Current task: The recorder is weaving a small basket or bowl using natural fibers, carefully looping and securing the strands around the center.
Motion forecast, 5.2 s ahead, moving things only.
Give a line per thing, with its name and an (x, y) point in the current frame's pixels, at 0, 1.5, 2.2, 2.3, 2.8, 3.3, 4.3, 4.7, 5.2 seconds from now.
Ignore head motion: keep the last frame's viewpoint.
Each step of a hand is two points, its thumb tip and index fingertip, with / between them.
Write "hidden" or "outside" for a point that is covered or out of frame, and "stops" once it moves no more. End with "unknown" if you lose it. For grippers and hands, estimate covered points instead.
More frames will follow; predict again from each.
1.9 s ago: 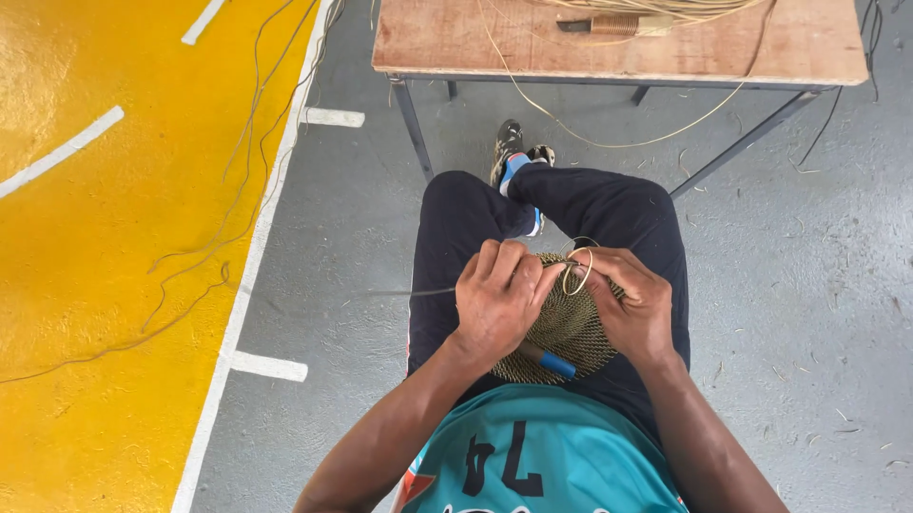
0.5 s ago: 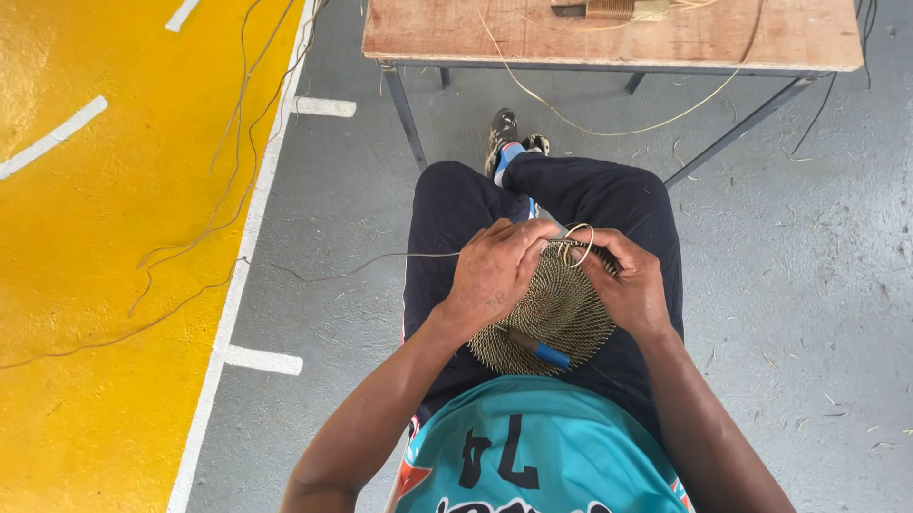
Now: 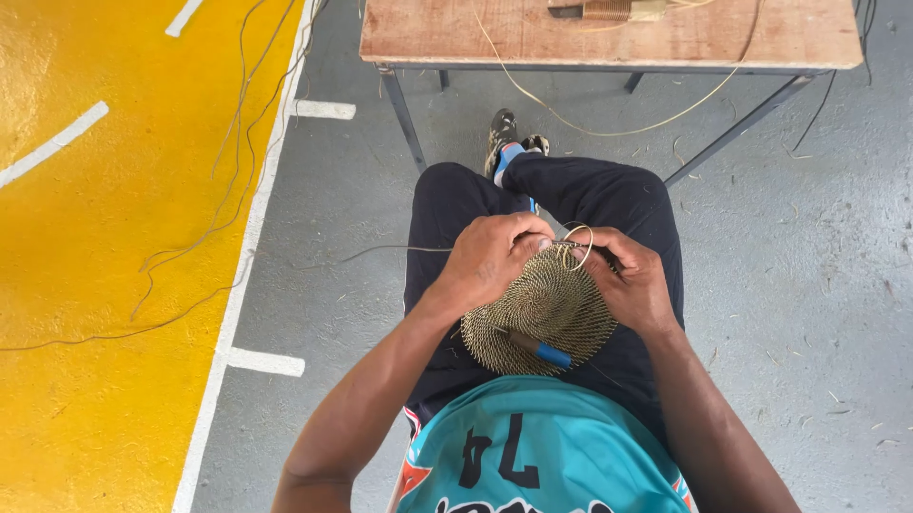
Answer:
short pale fiber strand: (582, 245) (550, 275) (589, 233) (587, 235) (587, 240) (580, 235) (566, 232) (547, 272) (565, 291)
long dark fiber strand: (251, 256) (256, 275) (237, 276) (237, 275) (236, 275) (240, 276) (245, 273) (253, 276) (247, 255)
left hand: (547, 239)/(550, 235) (548, 239)/(535, 238) (540, 240)/(541, 219) (541, 240)/(542, 218) (543, 241)/(542, 222) (544, 240)/(539, 227) (547, 243)/(538, 236) (544, 245)/(532, 243) (535, 243)/(521, 240)
right hand: (577, 254)/(571, 239) (553, 334)/(551, 321) (572, 221)/(572, 211) (571, 220)/(570, 213) (568, 227)/(565, 221) (565, 229)/(557, 227) (563, 291)/(557, 289) (569, 317)/(573, 294) (581, 254)/(585, 242)

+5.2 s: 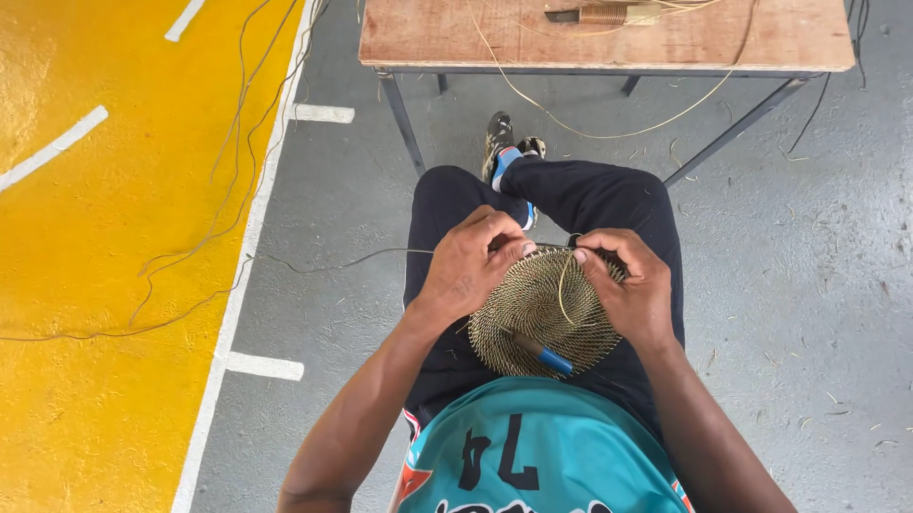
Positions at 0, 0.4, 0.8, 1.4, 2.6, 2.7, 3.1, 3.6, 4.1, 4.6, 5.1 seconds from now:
short pale fiber strand: (562, 292) (556, 293) (547, 303) (552, 288) (552, 286) (553, 283) (607, 209) (594, 199) (596, 219) (592, 225) (592, 232)
long dark fiber strand: (248, 256) (211, 264) (226, 306) (234, 289) (245, 252) (242, 262) (252, 258) (246, 256) (250, 251) stops
left hand: (533, 244)/(519, 242) (543, 254)/(517, 254) (551, 259)/(524, 259) (539, 251)/(525, 242) (548, 244)/(545, 232) (549, 244)/(547, 237) stops
right hand: (578, 255)/(581, 243) (574, 255)/(585, 247) (568, 253)/(588, 250) (581, 263)/(588, 247) (579, 254)/(583, 244) (579, 255)/(583, 245) (575, 247)/(577, 240) (595, 194)/(600, 178) (591, 208)/(589, 205) (582, 216)/(579, 214) (573, 231)/(568, 232)

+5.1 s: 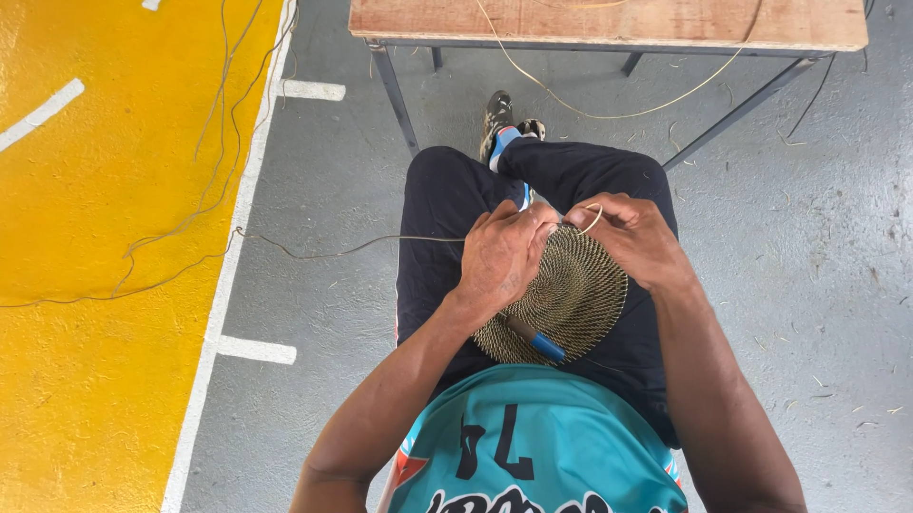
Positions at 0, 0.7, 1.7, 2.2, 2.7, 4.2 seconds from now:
short pale fiber strand: (596, 217) (574, 205) (572, 212) (574, 220) (571, 241) (587, 229)
long dark fiber strand: (238, 231) (247, 227) (242, 238) (245, 235) (247, 237) (240, 255)
right hand: (577, 215)/(571, 216) (579, 232)/(588, 226) (577, 242)/(587, 224) (563, 262)/(560, 263) (569, 253)/(570, 245) (578, 221)/(570, 217)

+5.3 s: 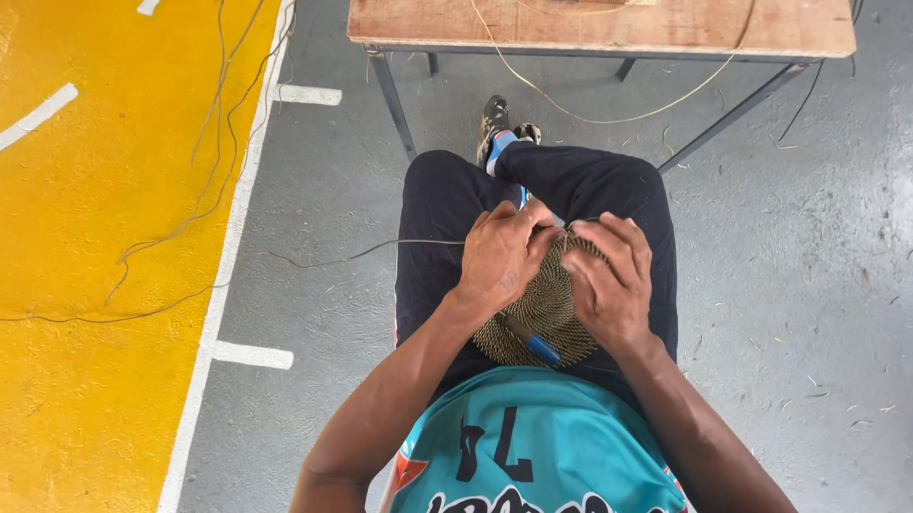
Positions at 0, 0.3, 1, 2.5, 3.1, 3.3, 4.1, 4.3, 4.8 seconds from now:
round woven basket: (544, 299) (553, 301) (561, 306) (550, 303) (551, 303) (549, 303) (551, 308) (555, 303) (550, 309)
short pale fiber strand: (568, 251) (562, 257) (560, 280) (578, 272) (577, 277) (576, 279) (581, 290) (578, 279) (561, 278)
long dark fiber strand: (242, 254) (254, 248) (242, 256) (188, 95) (213, 162) (206, 165) (213, 120) (246, 205) (254, 220)
left hand: (557, 232)/(548, 227) (562, 234)/(545, 232) (556, 254)/(540, 251) (536, 224)/(532, 193) (542, 217)/(518, 190) (541, 227)/(514, 202) (531, 246)/(516, 215) (525, 262)/(495, 238) (550, 252)/(561, 240)
right hand: (569, 259)/(569, 254) (556, 292)/(555, 285) (578, 254)/(583, 246) (575, 244)/(572, 224) (571, 244)/(566, 225) (568, 250)/(562, 229) (588, 262)/(588, 222) (601, 272)/(605, 228) (588, 262)/(592, 251)

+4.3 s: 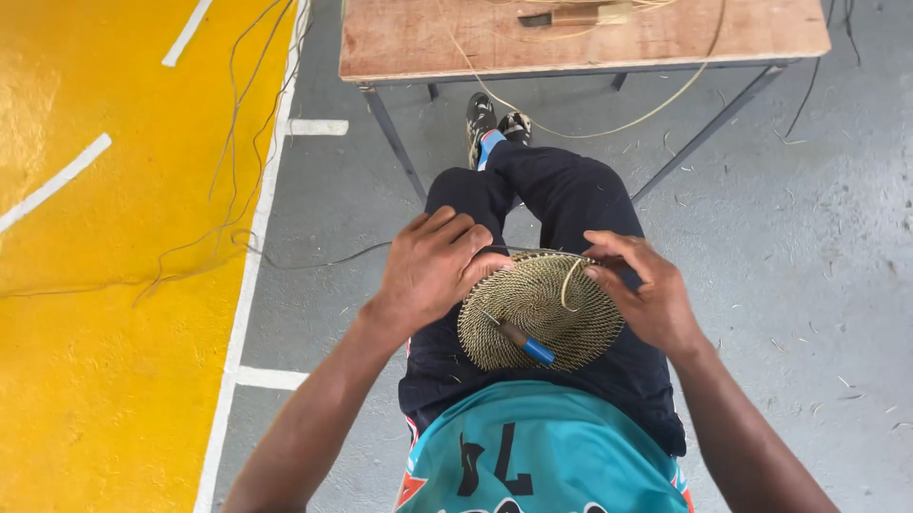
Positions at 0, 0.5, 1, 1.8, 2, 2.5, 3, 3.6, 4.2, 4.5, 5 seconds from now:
short pale fiber strand: (565, 286) (549, 286) (547, 275) (562, 217) (564, 231) (570, 236) (569, 240) (551, 247) (563, 229) (558, 238) (563, 237)
long dark fiber strand: (240, 235) (248, 249) (231, 239) (240, 249) (238, 254) (244, 253) (240, 248) (240, 250) (239, 253) (246, 257) (252, 261)
left hand: (509, 272)/(479, 251) (534, 261)/(542, 249) (540, 250)/(532, 244) (541, 243)/(536, 239) (541, 242)/(536, 241) (545, 245)/(537, 244) (537, 247)/(564, 224) (542, 241)/(531, 241) (559, 254)/(540, 244) (558, 251)/(542, 240) (540, 248)/(538, 241)
right hand: (588, 278)/(588, 235) (574, 269)/(577, 257) (565, 264)/(571, 243) (563, 219)/(560, 206) (563, 222)/(561, 206) (566, 226)/(565, 217) (567, 238)/(558, 222) (550, 278)/(547, 277) (566, 213)/(576, 202) (560, 229)/(553, 215) (559, 234)/(554, 222)

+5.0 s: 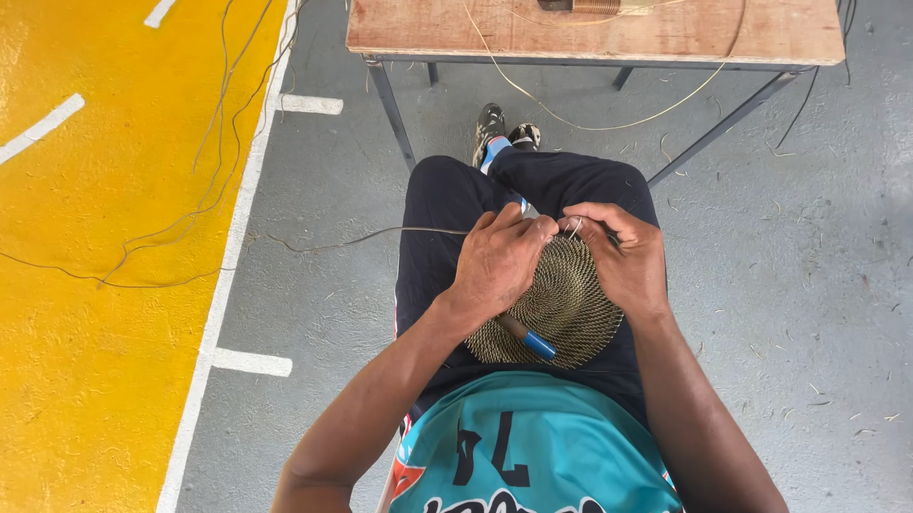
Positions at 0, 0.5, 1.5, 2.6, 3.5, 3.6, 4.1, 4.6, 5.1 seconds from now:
round woven basket: (548, 304) (548, 304) (545, 300) (554, 303) (552, 304) (552, 304) (543, 305) (552, 308) (562, 316)
short pale fiber strand: (575, 228) (573, 232) (559, 245) hidden hidden hidden hidden (553, 254) (558, 263)
long dark fiber strand: (251, 237) (248, 237) (253, 238) (247, 236) (246, 246) (246, 250) (250, 249) (270, 251) (292, 254)
left hand: (550, 238)/(548, 231) (546, 242)/(575, 205) (547, 236)/(547, 228) (564, 242)/(548, 229) (545, 242)/(552, 217) (545, 247)/(560, 213) (544, 242)/(557, 223) (544, 248)/(548, 232) (547, 256)/(556, 229)
right hand: (570, 224)/(566, 211) (572, 229)/(565, 223) (552, 276)/(567, 252) (566, 236)/(560, 219) (569, 236)/(563, 225) (568, 236)/(561, 225) (557, 252)/(564, 241) (589, 289)/(592, 282) (605, 278)/(606, 262)

